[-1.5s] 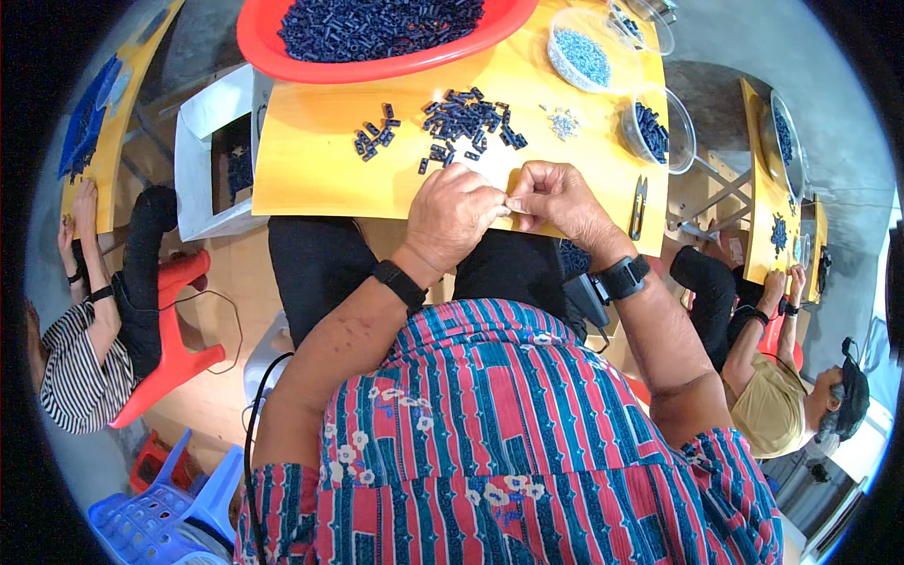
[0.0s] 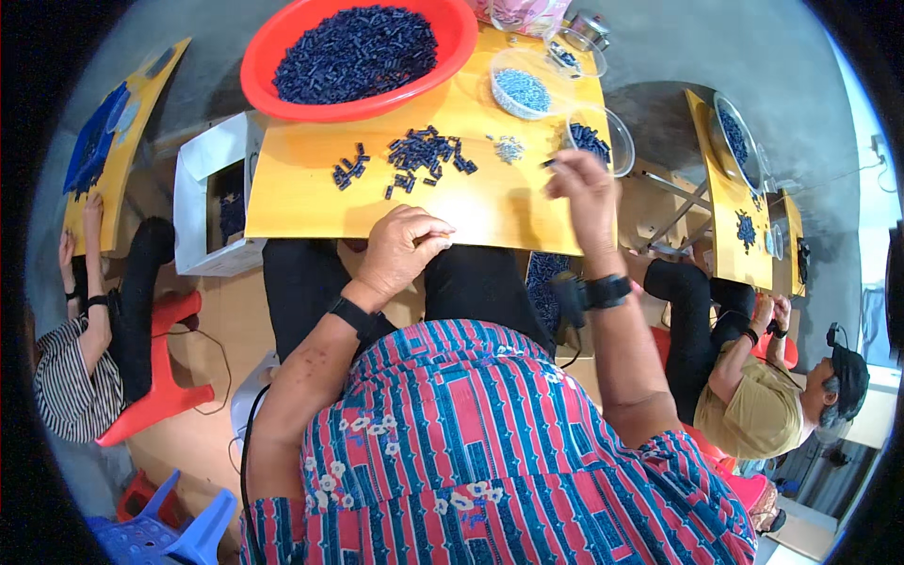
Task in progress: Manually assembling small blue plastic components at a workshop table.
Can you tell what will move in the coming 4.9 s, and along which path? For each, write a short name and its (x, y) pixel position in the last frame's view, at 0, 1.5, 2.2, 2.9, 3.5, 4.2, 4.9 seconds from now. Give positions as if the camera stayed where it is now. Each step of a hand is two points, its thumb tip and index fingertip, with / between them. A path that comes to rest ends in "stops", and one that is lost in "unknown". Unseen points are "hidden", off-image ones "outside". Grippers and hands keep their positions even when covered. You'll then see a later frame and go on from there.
small dark blue plastic shell: hidden (449, 197) (455, 205) (451, 213) (451, 215) (450, 224) (450, 225)
left hand: (444, 240)/(447, 230) (448, 251)/(452, 242) (445, 214)/(443, 208) (444, 217)/(443, 212) (449, 226)/(445, 220) (445, 232)/(442, 226) (444, 233)/(443, 227)
right hand: (555, 169)/(551, 158) (457, 201)/(456, 192) (460, 209)/(462, 201) (457, 219)/(449, 206) (458, 219)/(453, 213) (526, 164)/(525, 175) (525, 170)/(526, 170)

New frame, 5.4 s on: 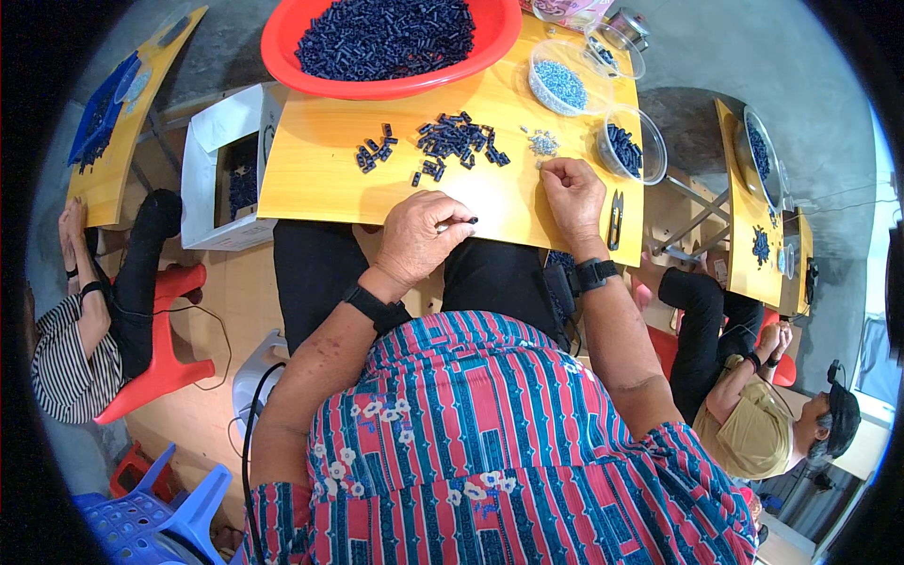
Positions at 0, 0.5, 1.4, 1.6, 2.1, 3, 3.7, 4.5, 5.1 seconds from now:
tiny light blue insert: (538, 165) (527, 173) hidden hidden (511, 179) (477, 206) hidden hidden hidden
right hand: (549, 171)/(546, 172) (537, 183)/(533, 178) (528, 191)/(528, 194) (519, 190)/(529, 197) (519, 193)/(516, 185) (487, 206)/(478, 203) (485, 207)/(478, 205) (489, 214)/(482, 205) (492, 185)/(492, 177)

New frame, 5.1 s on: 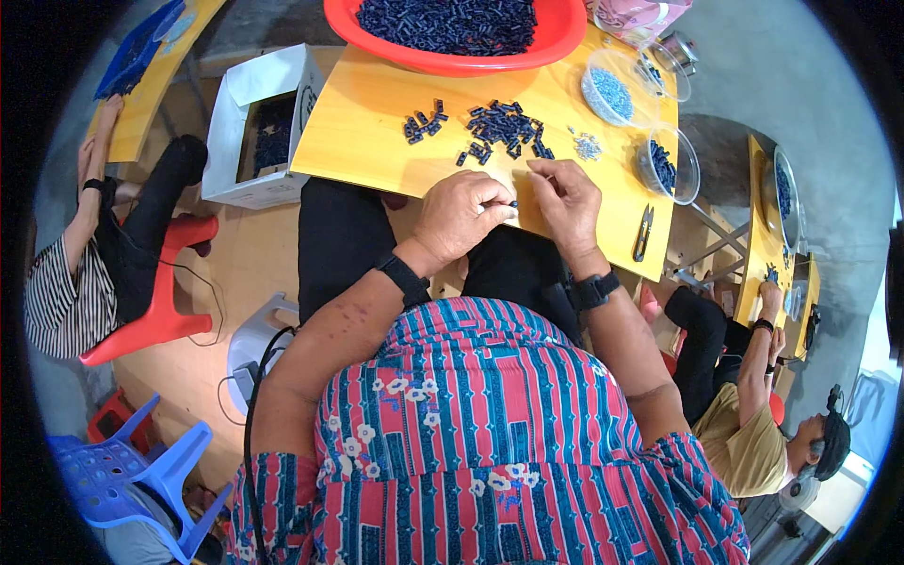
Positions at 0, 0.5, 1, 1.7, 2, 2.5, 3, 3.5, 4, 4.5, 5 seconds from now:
small dark blue plastic shell: (513, 205) (514, 209) (503, 180) (508, 187) (508, 188) (504, 184) (505, 183) (509, 189) stops
small dark blue plastic part: hidden (512, 158) (522, 188) stops
left hand: (509, 212)/(504, 205) (511, 217)/(503, 210) (500, 190)/(494, 183) stops
right hand: (533, 179)/(534, 171) (521, 165)/(520, 158) (521, 195)/(527, 187) (519, 197)/(522, 187) (517, 197)/(522, 187) (520, 192)/(520, 179) (514, 195)/(514, 185) (526, 185)/(520, 182) stops

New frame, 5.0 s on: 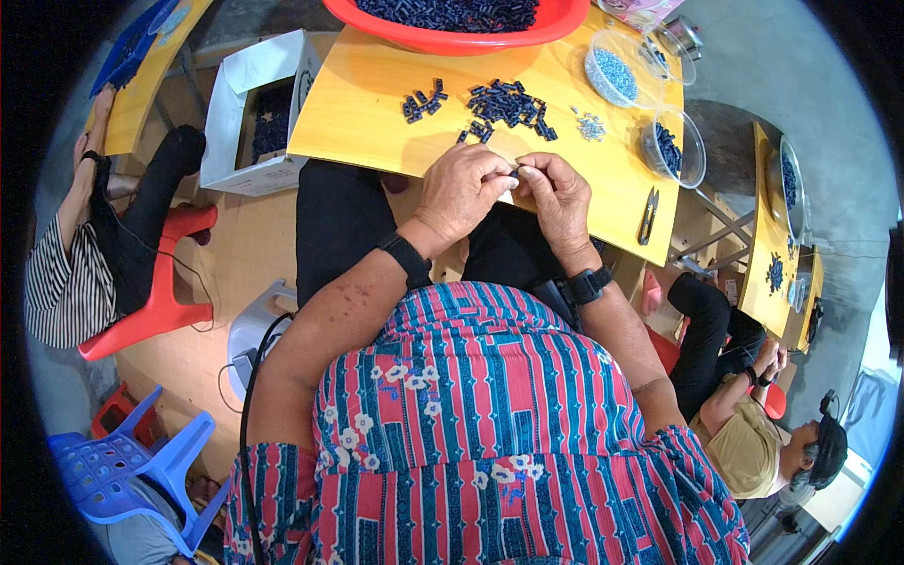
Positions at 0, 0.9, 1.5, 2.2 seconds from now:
left hand: (509, 182)/(501, 176) (503, 188)/(501, 182) (515, 199)/(506, 193) (513, 202)/(506, 197)
right hand: (526, 168)/(520, 166) (518, 184)/(518, 183) (514, 196)/(527, 198) (514, 199)/(527, 201)

